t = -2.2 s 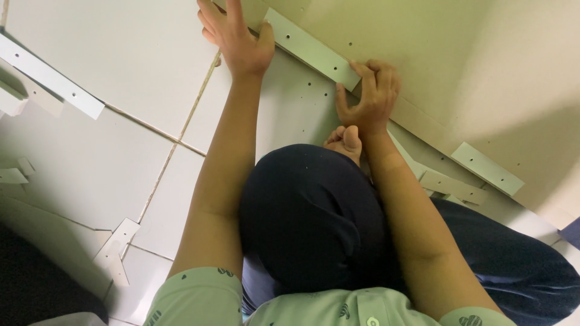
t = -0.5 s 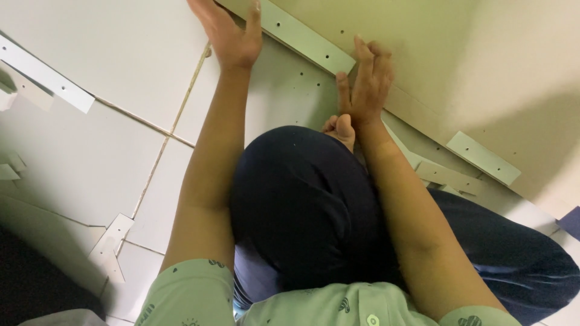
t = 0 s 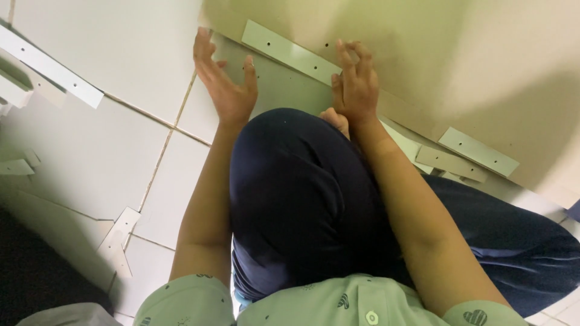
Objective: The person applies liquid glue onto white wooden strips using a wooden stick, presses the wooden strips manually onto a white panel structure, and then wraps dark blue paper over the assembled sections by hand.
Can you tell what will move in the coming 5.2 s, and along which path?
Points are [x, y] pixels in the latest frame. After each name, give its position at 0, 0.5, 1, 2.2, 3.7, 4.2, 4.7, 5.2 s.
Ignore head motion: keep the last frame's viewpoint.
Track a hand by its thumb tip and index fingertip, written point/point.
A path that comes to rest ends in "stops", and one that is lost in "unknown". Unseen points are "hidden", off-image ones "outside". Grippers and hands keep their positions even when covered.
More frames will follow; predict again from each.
dark blue POLO paper sheet with beige back: [426, 72] [426, 72] [426, 72] [426, 72] [559, 98] [522, 94] [508, 78] [496, 47]
white strip with two holes: [292, 54] [286, 62] [282, 59] [280, 59] hidden hidden hidden hidden
left hand: [250, 59]/[212, 35] [275, 83]/[280, 61] [279, 82]/[285, 60] [275, 91]/[280, 62] [557, 84]/[547, 15] [484, 133]/[487, 78] [442, 117]/[477, 56] [550, 181]/[579, 156]
right hand: [340, 72]/[342, 44] [301, 84]/[288, 62] [305, 86]/[287, 65] [304, 82]/[291, 59] [509, 159]/[501, 137] [452, 162]/[448, 147] outside outside

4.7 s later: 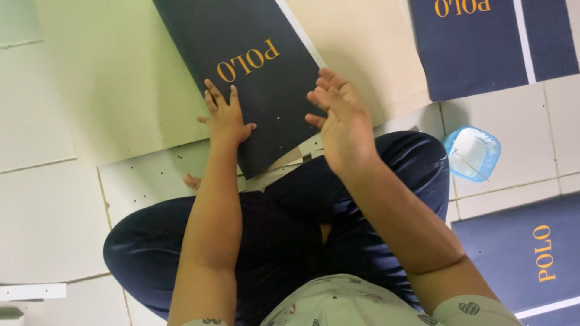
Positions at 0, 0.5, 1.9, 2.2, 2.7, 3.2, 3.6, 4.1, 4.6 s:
dark blue POLO paper sheet with beige back: [281, 77] [277, 62] [254, 78] [247, 82] [242, 84] [256, 90] [279, 94] [275, 87] [309, 81]
left hand: [258, 128]/[235, 88] [369, 102]/[367, 75] [289, 99]/[301, 101] [288, 113]/[289, 107] [265, 112]/[269, 105] [343, 142]/[337, 117] [351, 147]/[349, 123] [315, 134]/[302, 98] [342, 149]/[338, 133]
right hand: [323, 90]/[323, 70] [407, 49]/[419, 51] [287, 115]/[287, 100] [289, 107]/[288, 98] [302, 78]/[324, 75] [317, 73]/[336, 71] [353, 63]/[366, 71] [331, 77]/[333, 68] [369, 71]/[368, 65]

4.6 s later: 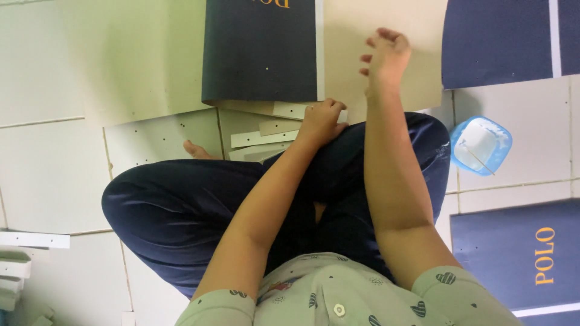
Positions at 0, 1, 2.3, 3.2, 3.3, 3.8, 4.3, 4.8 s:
dark blue POLO paper sheet with beige back: [317, 50] [300, 35] [254, 29] [266, 46] [268, 47] [263, 51] [270, 49] [302, 53]
left hand: [346, 125]/[344, 109] [358, 98]/[348, 73] [202, 30]/[210, 35] [211, 52]/[169, 37] [229, 62]/[182, 31] [245, 96]/[222, 48] [255, 65]/[258, 48] [230, 45]/[240, 33]
right hand: [379, 39]/[379, 32] [383, 41]/[375, 23] [247, 78]/[253, 36] [260, 68]/[256, 51] [261, 71]/[256, 56] [260, 73]/[263, 71] [275, 57]/[282, 59] [299, 59]/[314, 37]

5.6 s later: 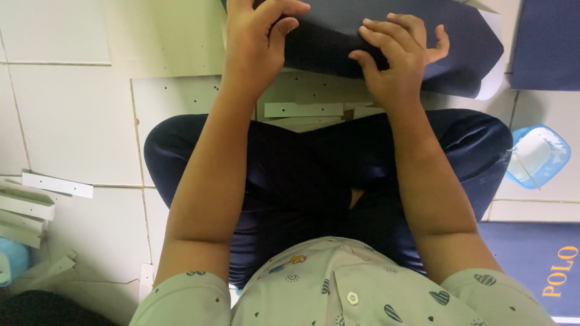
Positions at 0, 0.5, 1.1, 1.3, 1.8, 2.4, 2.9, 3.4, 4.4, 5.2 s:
dark blue POLO paper sheet with beige back: [367, 38] [369, 40] [380, 37] [385, 33] [373, 30] [347, 26] [353, 37] [352, 39] [336, 28] [334, 1]
left hand: [288, 12]/[300, 5] [294, 17]/[309, 8] [338, 30]/[339, 47] [329, 25]/[332, 40] [260, 7]/[277, 17] [192, 5]/outside [326, 36]/[338, 19] [331, 44]/[336, 42] [331, 43]/[342, 55] [312, 36]/[332, 44]
right hand: [351, 45]/[364, 32] [353, 38]/[358, 41] [354, 40]/[355, 51] [364, 36]/[363, 46] [375, 28]/[379, 32] [366, 31]/[381, 17] [350, 39]/[359, 37] [345, 41]/[350, 48] [373, 31]/[368, 45] [535, 8]/[534, 12]

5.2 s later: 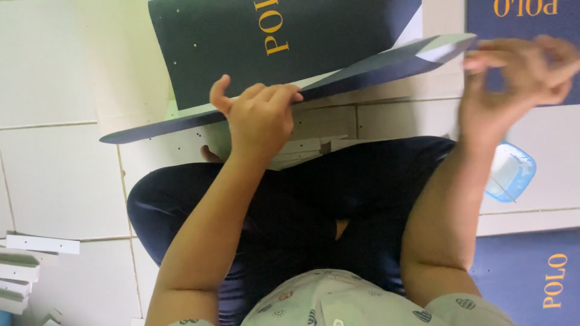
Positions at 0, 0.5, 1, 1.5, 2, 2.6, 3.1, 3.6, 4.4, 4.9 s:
dark blue POLO paper sheet with beige back: [290, 63] [371, 45] [361, 43] [314, 72] [297, 67] [297, 68] [292, 59] [287, 59] [324, 59] [321, 64]
left hand: [275, 94]/[294, 99] [264, 94]/[284, 97] [296, 103]/[286, 111] [346, 149]/[337, 153] [250, 79]/[230, 66] [260, 109]/[234, 94] [194, 84]/[154, 92] [192, 97]/[205, 91] [280, 73]/[249, 66] [278, 86]/[245, 85]
right hand: [461, 57]/[461, 60] [456, 43]/[452, 44] [457, 42]/[475, 21] [419, 46]/[433, 26] [295, 107]/[300, 89] [280, 96]/[301, 85] [272, 100]/[298, 80] [323, 68]/[328, 85] [354, 118]/[367, 120] [287, 130]/[295, 132]

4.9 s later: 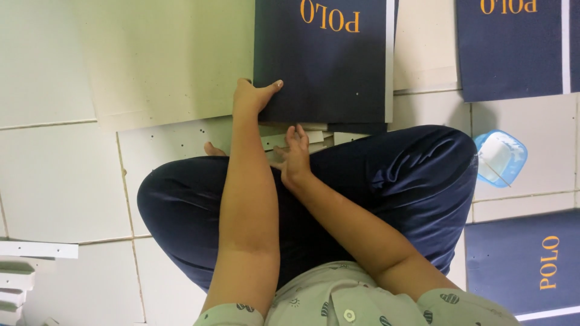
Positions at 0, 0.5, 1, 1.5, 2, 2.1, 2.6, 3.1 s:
dark blue POLO paper sheet with beige back: [324, 62] [321, 59] [337, 56] [361, 44] [285, 57] [279, 63] [290, 61] [302, 60]
left hand: [283, 83]/[250, 83] [277, 71]/[256, 80] [288, 85]/[286, 92] [252, 68]/[246, 80] [291, 93]/[311, 63] [287, 87]/[309, 67] [299, 82]/[318, 65] [342, 82]/[323, 67]
right hand: [294, 124]/[300, 128] [295, 86]/[301, 90] [322, 71]/[356, 83] [344, 68]/[400, 46] [392, 49]/[420, 14] [396, 54]/[406, 38] [409, 57]/[416, 55] [420, 74]/[437, 57]

